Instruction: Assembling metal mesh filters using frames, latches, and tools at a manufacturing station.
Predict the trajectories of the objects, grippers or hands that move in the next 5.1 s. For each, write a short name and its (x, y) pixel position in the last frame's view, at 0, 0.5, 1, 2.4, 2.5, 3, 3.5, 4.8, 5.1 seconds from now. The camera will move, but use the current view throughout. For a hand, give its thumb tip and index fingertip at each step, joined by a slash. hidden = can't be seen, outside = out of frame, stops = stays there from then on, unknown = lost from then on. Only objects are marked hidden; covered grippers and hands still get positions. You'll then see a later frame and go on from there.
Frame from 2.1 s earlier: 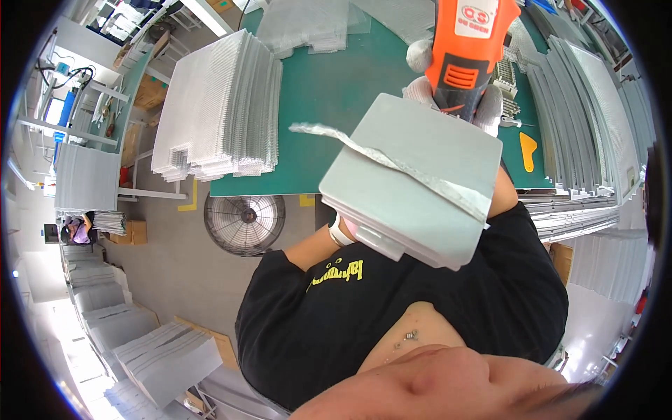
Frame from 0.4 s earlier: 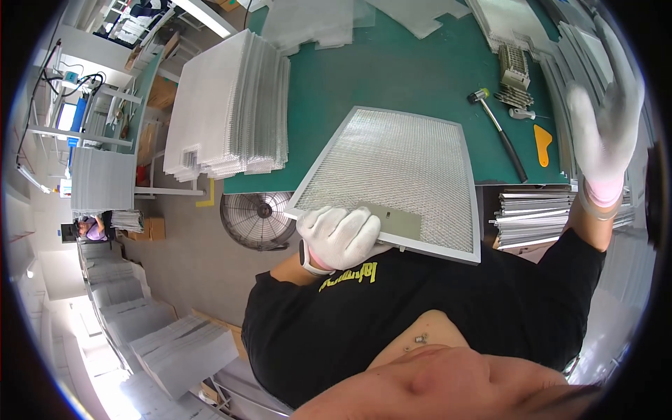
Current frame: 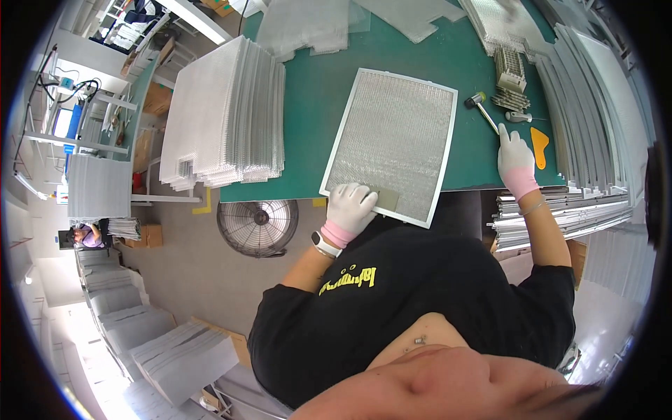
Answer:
framed mesh filter: (393, 145) (391, 146) (391, 146) (637, 109) (627, 115) (619, 107) (614, 98) stops
black-handled mallet: (498, 130) (383, 75) (405, 72) (486, 115) stops
notched mesh sheet: (204, 110) (204, 110) (204, 110) (204, 110) (204, 110) (200, 106) (201, 111) (376, 125) (376, 125)
notched mesh sheet: (304, 26) (304, 26) (304, 26) (304, 26) (304, 26) (304, 26) (304, 26) (309, 17) (301, 4)
left hand: (375, 209)/(375, 197) (376, 211)/(382, 196) (379, 209)/(382, 195) (222, 157)/(198, 153) (222, 153)/(200, 150) (186, 146)/(176, 139) (154, 150)/(152, 148) (371, 142)/(359, 110) (371, 142)/(358, 111)
right hand: (504, 148)/(505, 125) (390, 91)/(382, 67) (413, 87)/(403, 65) unknown

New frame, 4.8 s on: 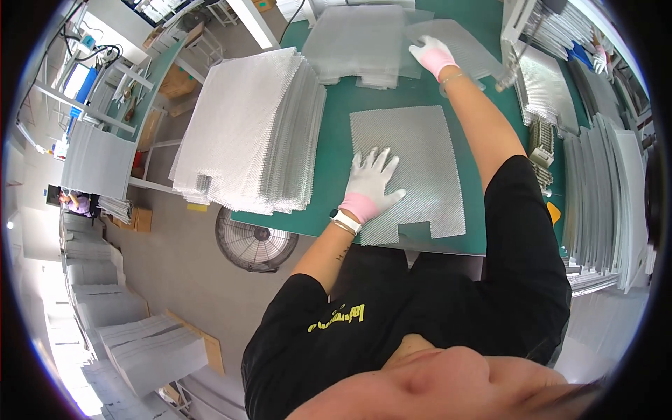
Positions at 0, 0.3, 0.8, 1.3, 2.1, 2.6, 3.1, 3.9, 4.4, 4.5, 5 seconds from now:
notched mesh sheet: (359, 42) (361, 30) (423, 103) (406, 171) stops
notched mesh sheet: (464, 47) (464, 47) (464, 47) (464, 47) (464, 47) (464, 47) (456, 53) (452, 50) (457, 42) (465, 33) (448, 41)
left hand: (401, 191)/(395, 156) (401, 192)/(393, 156) (359, 162)/(357, 142) (380, 208)/(349, 176) (376, 208)/(348, 176) unknown
right hand: (412, 44)/(421, 35) (412, 8)/outside (488, 142)/(487, 117) (452, 201)/(454, 181) (446, 204)/(451, 182) (461, 81)/(478, 68) (462, 86)/(471, 78) (461, 71)/(478, 49) (469, 51)/(487, 33) (488, 30)/(516, 22) (539, 98)/(553, 92)

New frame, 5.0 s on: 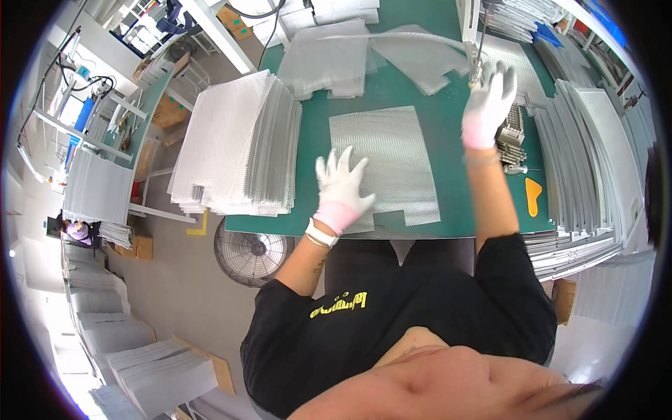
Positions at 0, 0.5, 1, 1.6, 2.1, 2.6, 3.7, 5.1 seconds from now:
notched mesh sheet: (399, 42) (373, 119) (377, 161) (381, 169) (381, 170) (381, 170) (381, 170) hidden
notched mesh sheet: (323, 60) (323, 60) (323, 60) (323, 60) (323, 60) (323, 61) (378, 172) (380, 165)
left hand: (369, 193)/(363, 157) (355, 190)/(348, 166) (360, 197)/(337, 165) (362, 199)/(341, 172) (357, 199)/(341, 171) (360, 197)/(342, 171) (349, 206)/(326, 186) (359, 206)/(332, 178)
right hand: (492, 76)/(509, 69) (458, 171)/(479, 131) (431, 199)/(437, 176) (427, 205)/(430, 187) (429, 186)/(433, 180) (370, 51)/(368, 38) (441, 201)/(443, 178) (430, 210)/(433, 190)

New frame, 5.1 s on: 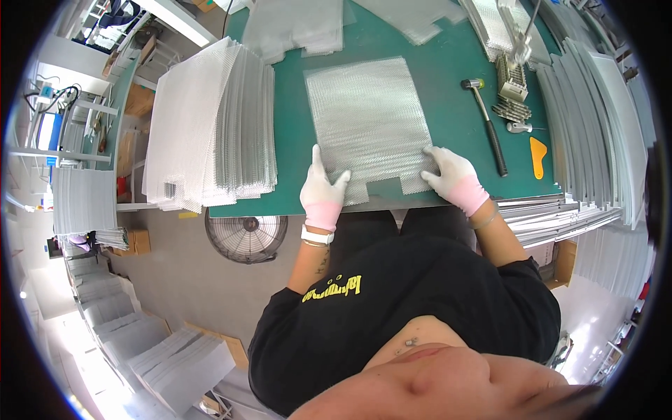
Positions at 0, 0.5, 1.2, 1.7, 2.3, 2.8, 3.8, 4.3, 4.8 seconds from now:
notched mesh sheet: (504, 27) (504, 27) (504, 27) (510, 17) (501, 12) (502, 7) (483, 14) (484, 12) (417, 33)
left hand: (349, 173)/(315, 146) (346, 173)/(331, 152) (343, 174)/(325, 145) (353, 169)/(336, 140) (345, 155)/(334, 136) (345, 153)/(332, 126) outside (321, 293)/(311, 276) (386, 151)/(383, 127)
right hand: (427, 173)/(429, 150) (427, 174)/(429, 151) (460, 55)/(464, 55) (498, 24)/(514, 26) (488, 31)/(503, 27) (498, 14)/(515, 11) (488, 23)/(492, 31) (505, 10)/(510, 11) (462, 92)/(466, 65)

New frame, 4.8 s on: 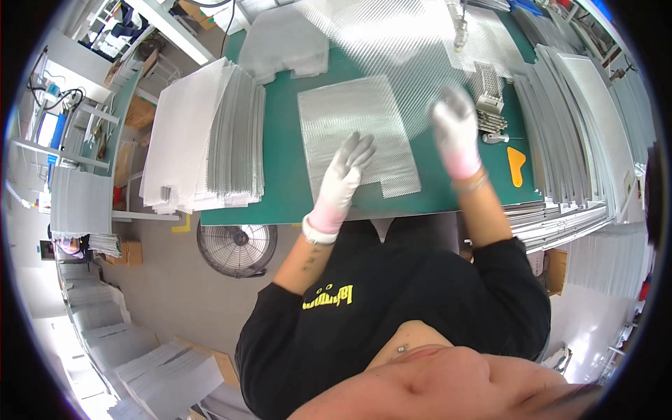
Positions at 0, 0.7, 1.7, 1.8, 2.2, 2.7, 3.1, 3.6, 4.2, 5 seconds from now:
notched mesh sheet: (394, 52) (350, 126) (359, 141) (359, 141) (366, 155) stops
gray plastic latch: hidden hidden hidden hidden hidden (489, 106) (497, 106) (496, 106) (386, 250) (386, 229)
left hand: (362, 160)/(362, 139) (337, 174)/(306, 147) (338, 178)/(326, 143) (339, 182)/(331, 147) (352, 204)/(341, 172) (367, 263)/(371, 254) (374, 255)/(382, 247) (377, 252)/(384, 244) (372, 245)/(380, 243) (357, 221)/(363, 221)
right hand: (436, 106)/(442, 81) (408, 163)/(421, 124) (451, 133)/(448, 121) (487, 118)/(486, 106) (491, 121)/(494, 108) (487, 102)/(490, 101) (492, 102)/(494, 97) (506, 96)/(503, 92) (386, 252)/(392, 240) (389, 225)/(385, 226)

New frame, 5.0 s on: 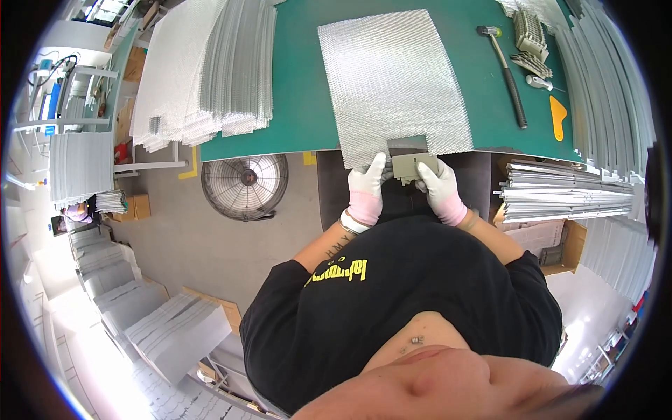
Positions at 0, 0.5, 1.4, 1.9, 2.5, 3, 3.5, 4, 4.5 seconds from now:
notched mesh sheet: (393, 86) (393, 89) (393, 87) (395, 86) (414, 97) (414, 110) stops
gray plastic latch: (414, 166) (412, 168) (408, 162) (407, 160) (444, 174) (449, 173) (448, 174) (448, 178) (445, 180)
left hand: (381, 156)/(387, 155) (400, 165)/(407, 171) (391, 164)/(401, 160) (389, 166)/(402, 158) (441, 146)/(456, 114) (450, 155)/(458, 125) (448, 155)/(457, 125) unknown
right hand: (418, 162)/(412, 163) (436, 150)/(430, 157) (433, 151)/(429, 158) (425, 158)/(422, 158) (455, 166)/(440, 161) (467, 163)/(457, 159) (463, 155)/(453, 155) (464, 159)/(456, 158) (462, 160)/(453, 161)

